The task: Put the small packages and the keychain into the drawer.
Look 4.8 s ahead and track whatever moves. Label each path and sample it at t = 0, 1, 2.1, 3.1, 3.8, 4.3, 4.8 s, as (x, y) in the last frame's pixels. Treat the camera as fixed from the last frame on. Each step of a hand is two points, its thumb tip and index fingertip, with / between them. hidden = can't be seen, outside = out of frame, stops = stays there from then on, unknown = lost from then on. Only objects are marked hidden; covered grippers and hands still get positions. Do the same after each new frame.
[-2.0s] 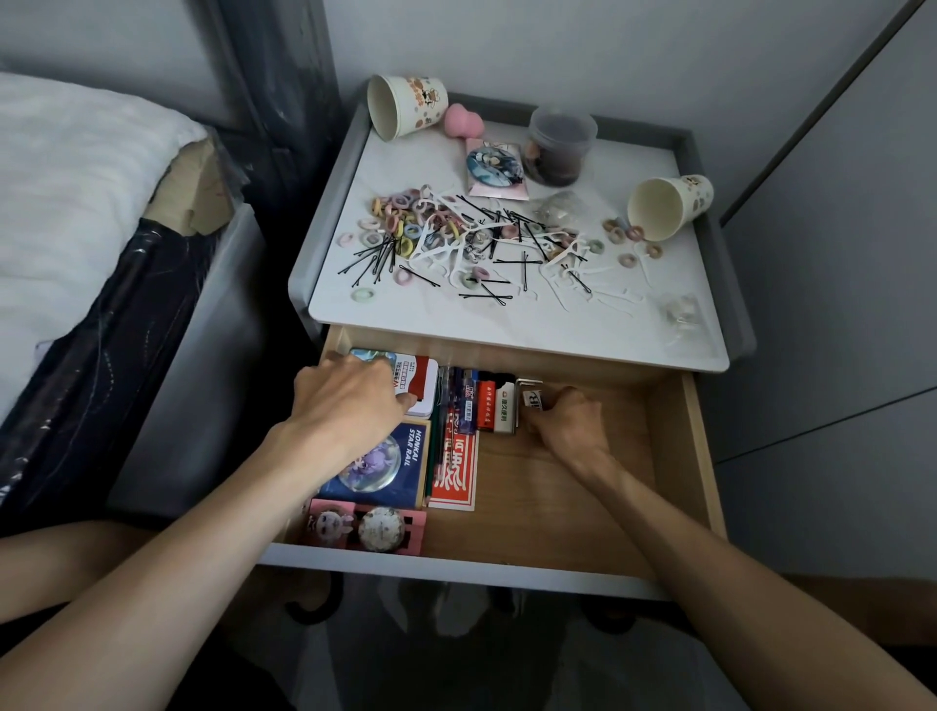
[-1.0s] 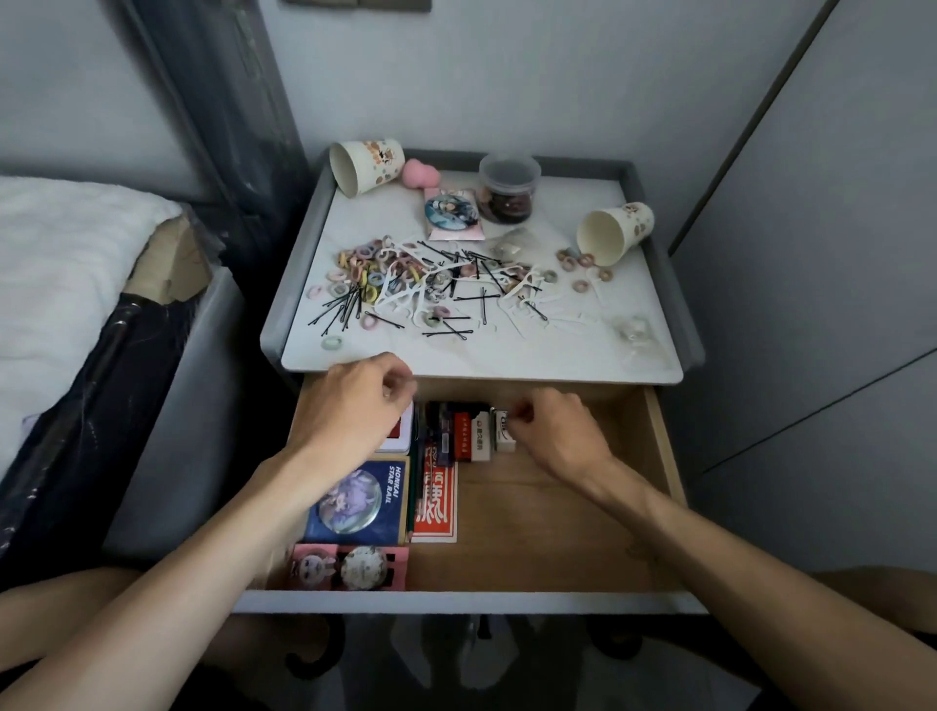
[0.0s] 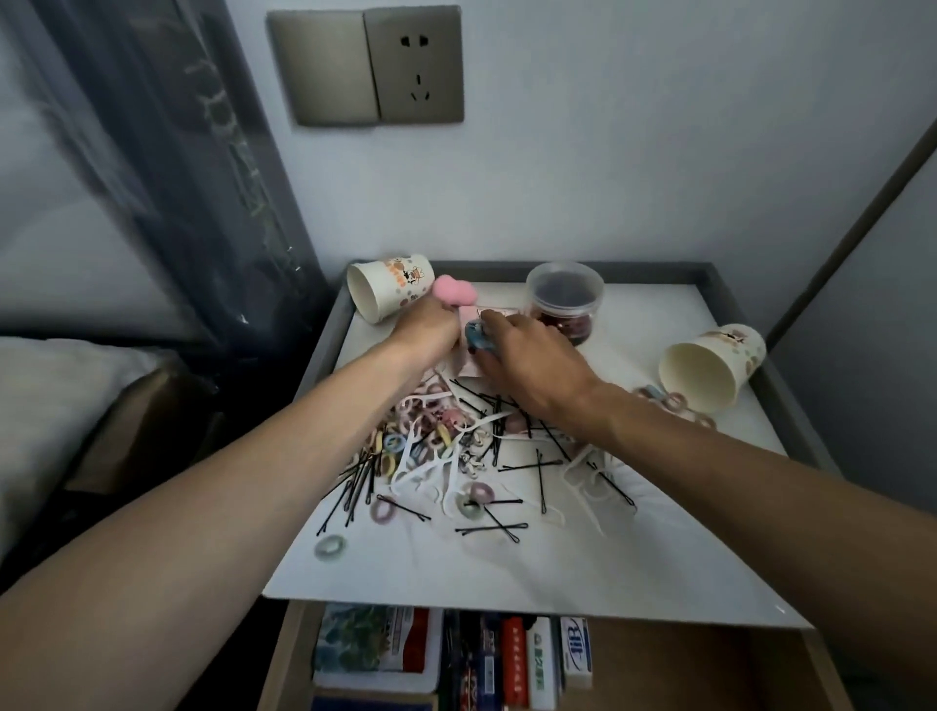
pink tissue packet: (471, 337) (333, 359) outside (649, 578) (687, 580) (685, 602) (721, 609)
pink makeup sponge: (454, 290) (443, 293) hidden (642, 472) (634, 473) (625, 481) (630, 476)
round blue anime badge: (480, 334) (463, 346) stops
keychain with pink and blue charms: hidden hidden hidden hidden hidden (465, 429) (487, 388)
left hand: (453, 329)/(472, 305) (321, 358)/(340, 333) (572, 544)/(600, 585) (465, 454)/(460, 418) (457, 412)/(454, 384) (450, 456)/(465, 402) (483, 407)/(483, 391)
right hand: (483, 341)/(487, 321) (452, 297)/(452, 284) (576, 550)/(544, 557) (638, 471)/(622, 467) (627, 475)/(609, 464) (615, 484)/(598, 470) (623, 477)/(603, 465)

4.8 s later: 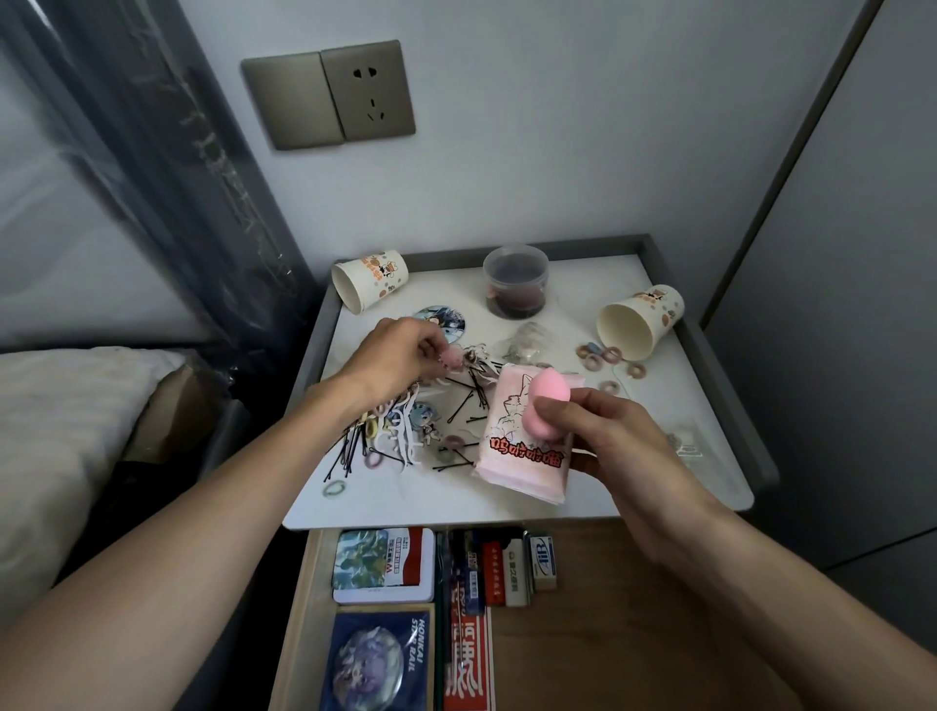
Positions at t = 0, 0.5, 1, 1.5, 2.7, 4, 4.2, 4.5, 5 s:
pink tissue packet: (526, 437) (527, 430) (591, 642) (632, 599) (641, 588) stops
pink makeup sponge: (548, 405) (555, 397) (587, 590) (638, 562) hidden (669, 551) stops
keychain with pink and blue charms: (451, 356) (431, 255) (448, 487) (496, 635) (494, 644) (500, 609) (507, 621) (540, 655) (495, 651)
left hand: (449, 372)/(447, 359) (429, 256)/(437, 251) (476, 484)/(487, 483) (511, 599)/(536, 630) (523, 600)/(540, 634) (502, 639)/(529, 611) (488, 638)/(516, 594) (499, 621)/(502, 632) (489, 588)/(498, 589)
right hand: (540, 405)/(531, 401) (548, 399)/(536, 394) (583, 621)/(567, 594) (623, 566)/(634, 573) (663, 556)/(638, 525) (538, 667)/(513, 591) (507, 687)/(505, 643) (528, 679)/(536, 657) (491, 685)/(493, 664)

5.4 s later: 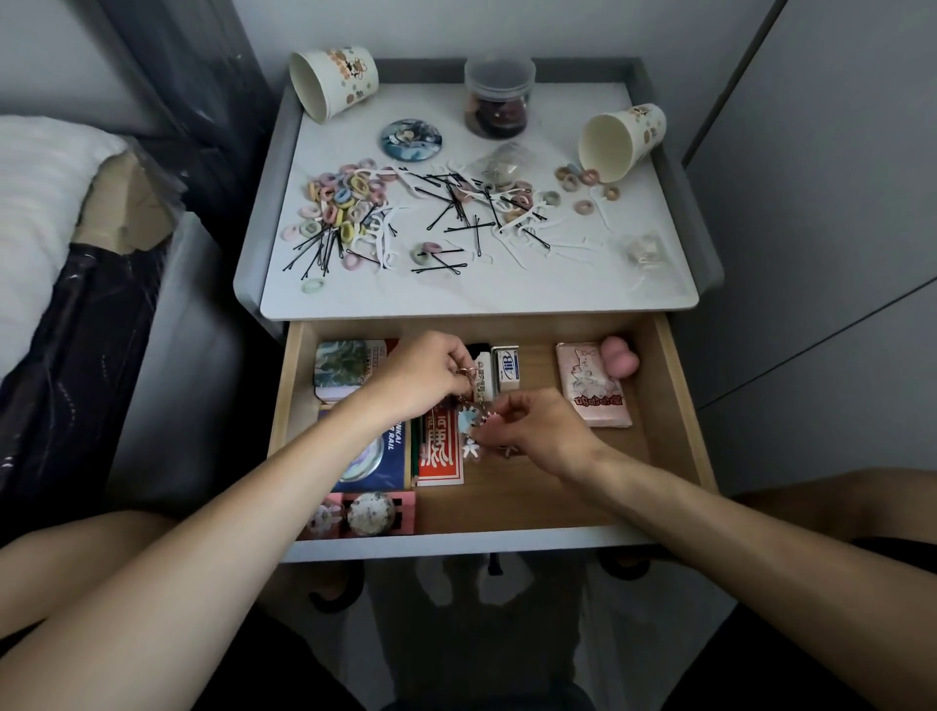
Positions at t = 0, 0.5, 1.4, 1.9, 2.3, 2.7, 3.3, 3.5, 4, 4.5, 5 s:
small clear plastic bag: (646, 254) (646, 254) (646, 254) (646, 254) (646, 254) hidden hidden hidden (628, 183) (613, 199) (586, 264)
small clear plastic bag: (504, 164) (504, 164) (504, 164) (504, 164) (504, 164) (504, 164) (504, 164) (504, 164) (508, 140) (513, 107) (501, 259)
left hand: (470, 387)/(475, 378) (451, 392)/(462, 384) (454, 388)/(468, 384) (480, 389)/(478, 385) (502, 376)/(498, 373) (479, 271)/(483, 269) (501, 238)/(508, 236) (500, 207)/(503, 196) (510, 163)/(499, 134) (518, 138)/(505, 91) (482, 264)/(504, 254)
right hand: (470, 436)/(480, 428) (462, 429)/(466, 432) (488, 423)/(485, 418) (639, 465)/(626, 460) (616, 460)/(606, 458) (564, 249)/(549, 230) (630, 245)/(642, 213) (624, 232)/(611, 202) (631, 168)/(623, 168) (602, 194)/(582, 196) (567, 253)/(560, 236)

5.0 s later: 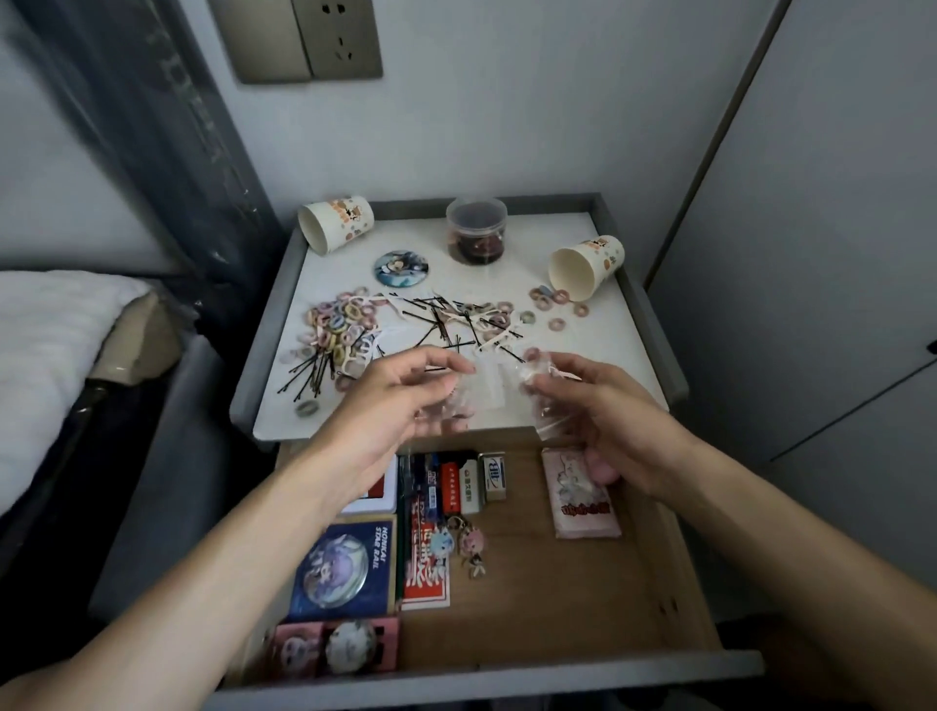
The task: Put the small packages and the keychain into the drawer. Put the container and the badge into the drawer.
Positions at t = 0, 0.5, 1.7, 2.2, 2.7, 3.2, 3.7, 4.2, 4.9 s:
small clear plastic bag: (545, 399) (516, 471) (530, 485) stops
small clear plastic bag: (471, 390) (491, 460) (437, 515) (443, 511) (532, 471) (530, 469) (537, 471) stops
clear round lidded container: (476, 230) (476, 230) (476, 230) (476, 230) (476, 230) (476, 230) (476, 230) (466, 232) (311, 263)
left hand: (454, 396)/(473, 387) (514, 456)/(509, 467) (440, 494)/(454, 488) (450, 502)/(444, 461) (471, 485)/(460, 461) (464, 463)/(454, 453) (396, 324)/(399, 319) (389, 288)/(379, 266) (345, 283)/(295, 220)
right hand: (531, 385)/(526, 365) (501, 455)/(524, 439) (556, 482)/(538, 477) (507, 479)/(508, 463) (533, 465)/(536, 465) (526, 480)/(520, 456) (478, 316)/(477, 290) (451, 240)/(468, 194) (390, 270)/(411, 245)

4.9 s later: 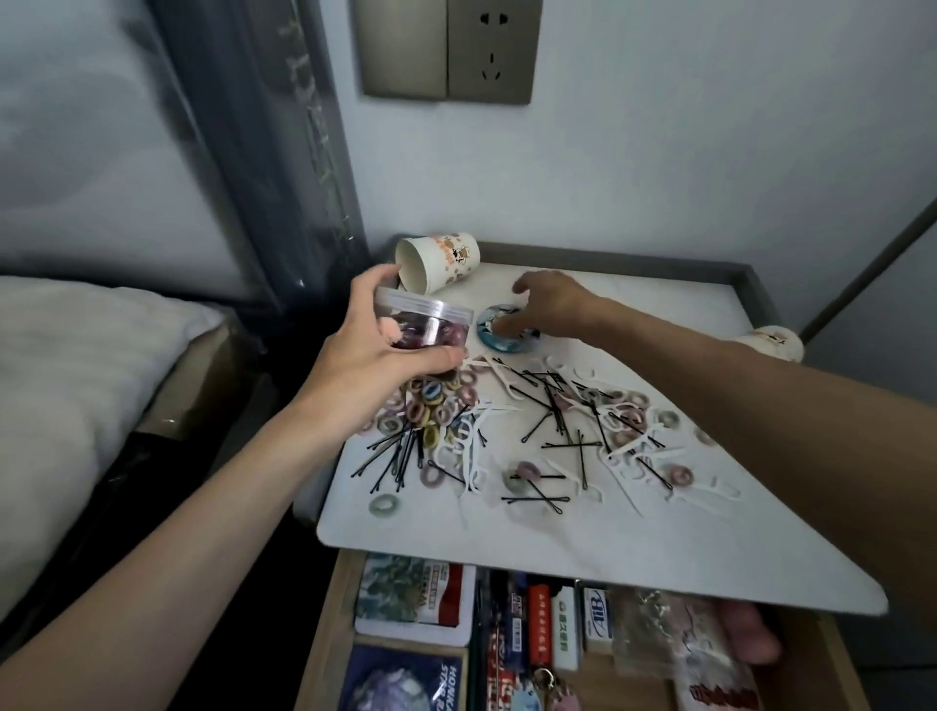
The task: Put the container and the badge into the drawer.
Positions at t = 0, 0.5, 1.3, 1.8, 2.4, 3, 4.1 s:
round blue anime badge: (505, 328) (527, 288) (580, 669) (468, 635) (344, 617) (382, 662) outside
clear round lidded container: (425, 325) (447, 348) outside outside outside outside outside
left hand: (468, 360)/(413, 269) (493, 405)/(447, 307) (575, 684)/(553, 657) (443, 627)/(455, 608) (317, 610)/(316, 603) (347, 644)/(352, 638) (348, 581)/(347, 592)
right hand: (496, 329)/(520, 299) (523, 290)/(532, 283) (581, 641)/(556, 638) outside/(466, 628) outside/(380, 643) outside/(376, 604) outside/(369, 649)

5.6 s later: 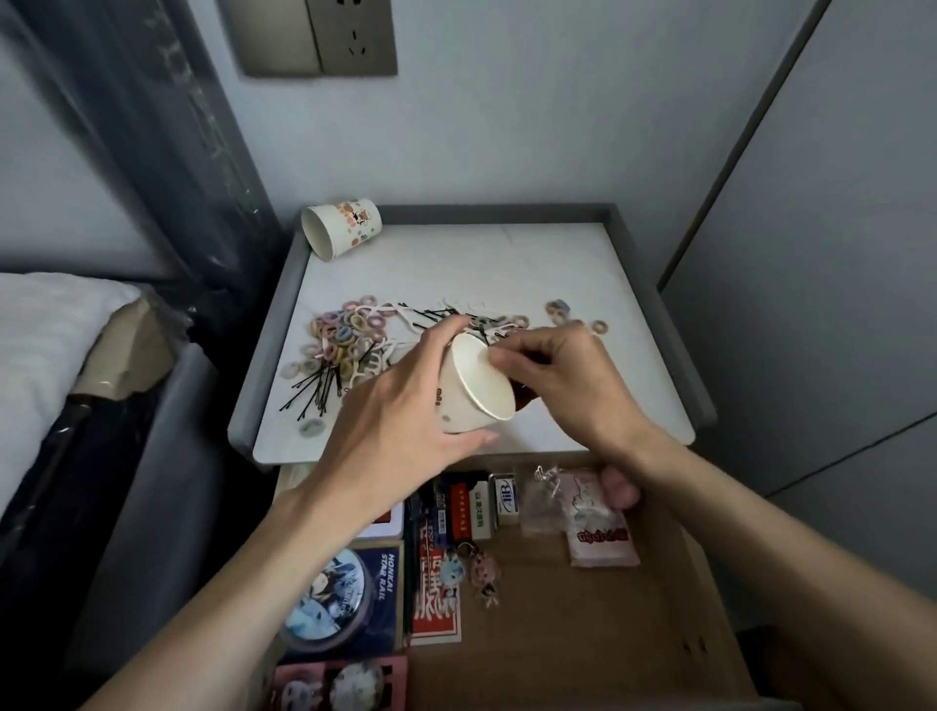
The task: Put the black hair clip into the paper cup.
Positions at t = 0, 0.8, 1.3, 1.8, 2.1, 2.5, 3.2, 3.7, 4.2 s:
printed paper cup: (468, 384) (442, 372) (447, 369) (455, 368) (453, 367) (449, 356) (436, 346) (437, 357) (430, 356)
black bobby pins: hidden (540, 377) (513, 350) (523, 373) (521, 373) (547, 361) (489, 338) (444, 333) (421, 352)
left hand: (499, 446)/(467, 316) (476, 405)/(430, 314) (484, 397)/(442, 315) (491, 396)/(448, 313) (490, 396)/(447, 313) (482, 386)/(437, 304) (461, 375)/(411, 296) (453, 388)/(411, 290) (448, 382)/(411, 290)
right hand: (495, 351)/(485, 356) (573, 335)/(575, 334) (518, 350)/(521, 348) (531, 376)/(534, 372) (533, 366)/(540, 365) (570, 362)/(534, 351) (501, 349)/(496, 354) (458, 330)/(444, 330) (435, 338)/(435, 338)

